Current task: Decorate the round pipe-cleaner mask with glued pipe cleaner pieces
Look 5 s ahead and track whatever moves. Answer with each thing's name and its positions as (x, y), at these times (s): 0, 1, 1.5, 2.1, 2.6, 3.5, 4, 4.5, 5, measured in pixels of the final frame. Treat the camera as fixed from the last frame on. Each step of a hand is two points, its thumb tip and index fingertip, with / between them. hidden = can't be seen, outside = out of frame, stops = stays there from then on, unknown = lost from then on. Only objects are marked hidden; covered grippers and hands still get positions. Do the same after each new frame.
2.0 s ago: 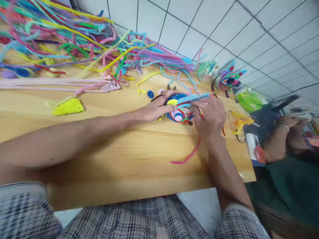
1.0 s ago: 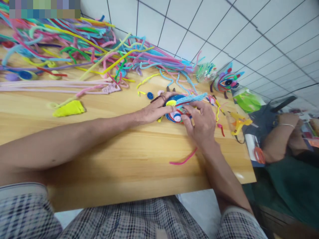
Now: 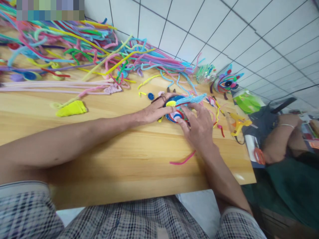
left hand: (174, 110)/(182, 97) (177, 109)/(181, 96) (175, 109)/(178, 97) (172, 110)/(175, 97) (175, 107)/(160, 110) (191, 107)/(182, 101) (188, 116)/(185, 104) (188, 116)/(182, 104) (182, 113)/(184, 107)
right hand: (177, 117)/(177, 106) (177, 117)/(177, 105) (186, 122)/(187, 107) (181, 122)/(184, 106) (180, 120)/(182, 104) (179, 120)/(181, 104) (178, 123)/(178, 107) (175, 126)/(176, 110) (184, 123)/(183, 111)

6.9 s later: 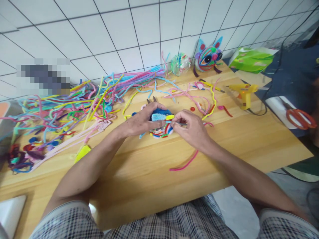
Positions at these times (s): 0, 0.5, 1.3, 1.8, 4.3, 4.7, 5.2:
round pipe-cleaner mask: (161, 123) (162, 123) (163, 122) (161, 120) (148, 101) (147, 100) (149, 103)
red-handled scissors: (298, 116) (298, 116) (298, 116) (298, 116) (218, 147) (171, 132) (169, 129)
left hand: (167, 125)/(166, 113) (166, 124)/(166, 113) (165, 122)/(166, 111) (165, 121)/(163, 108) (151, 108)/(139, 89) (151, 111)/(136, 89) (153, 114)/(139, 92)
right hand: (173, 124)/(174, 126) (173, 124)/(176, 125) (173, 121)/(175, 122) (172, 119)/(171, 121) (204, 150)/(201, 134) (164, 133)/(168, 127) (162, 127)/(166, 120)

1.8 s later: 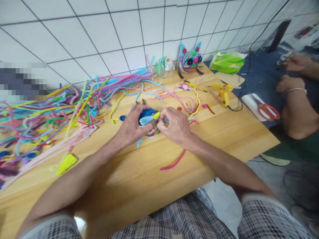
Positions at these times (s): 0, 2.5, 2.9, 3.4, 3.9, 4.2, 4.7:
round pipe-cleaner mask: (150, 121) (135, 104) (133, 103) (135, 105) (138, 106) stops
red-handled scissors: (266, 110) (200, 146) (155, 134) (153, 132) stops
left hand: (153, 122)/(151, 110) (138, 110)/(125, 92) (137, 113)/(121, 92) (140, 116)/(124, 95) (143, 116)/(126, 96) (144, 116)/(127, 97) (146, 117)/(128, 97)
right hand: (160, 120)/(160, 122) (190, 146)/(188, 132) (153, 134)/(157, 127) (151, 128)/(154, 121) (150, 127)/(153, 121) stops

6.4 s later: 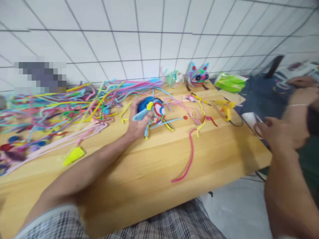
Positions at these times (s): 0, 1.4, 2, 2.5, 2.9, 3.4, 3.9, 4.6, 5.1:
round pipe-cleaner mask: (152, 111) (151, 125) (152, 126) (149, 125) (151, 124) stops
red-handled scissors: (260, 126) (255, 130) stops
yellow glue gun: (227, 107) (227, 107) (227, 107) (227, 106) (227, 106) (203, 106) (166, 127) (156, 129) (151, 131)
left hand: (151, 113)/(148, 104) (154, 135)/(147, 116) (153, 131)/(149, 115) (151, 128)/(147, 113) (150, 124)/(147, 115) (152, 122)/(150, 111) stops
right hand: (249, 114)/(248, 120) (152, 129)/(154, 113) (153, 128)/(154, 114) (207, 108)/(208, 107) (220, 110)/(227, 110) (199, 113)/(198, 111) (180, 127)/(184, 131) (175, 128)/(175, 129) (174, 128)/(175, 127)

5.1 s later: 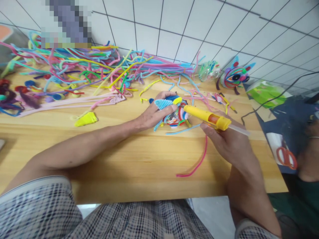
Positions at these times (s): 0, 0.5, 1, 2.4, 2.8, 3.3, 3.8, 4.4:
yellow glue gun: (208, 118) (207, 118) (206, 119) (207, 119) (257, 104) (274, 119) (264, 120) (264, 120)
right hand: (202, 124)/(202, 124) (202, 125)/(202, 126) (201, 125)/(202, 126) (202, 125)/(201, 126) (230, 111)/(230, 113) (255, 120)/(257, 122) unknown

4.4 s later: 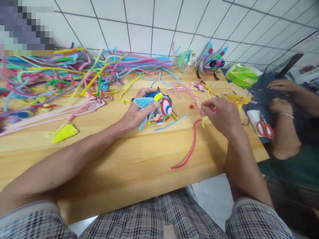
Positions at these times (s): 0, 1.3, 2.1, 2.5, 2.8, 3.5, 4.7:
yellow pipe cleaner: (208, 96) (211, 112) (216, 127) (217, 122) (217, 122) (217, 122) (215, 117)
small white craft piece: hidden hidden hidden (212, 105) (230, 98) (213, 111) hidden
right hand: (201, 108)/(198, 109) (206, 98)/(206, 93) (204, 113)/(203, 115) (222, 110)/(217, 105) (229, 106)/(230, 108) (210, 116)/(209, 117) (211, 105)/(207, 112)

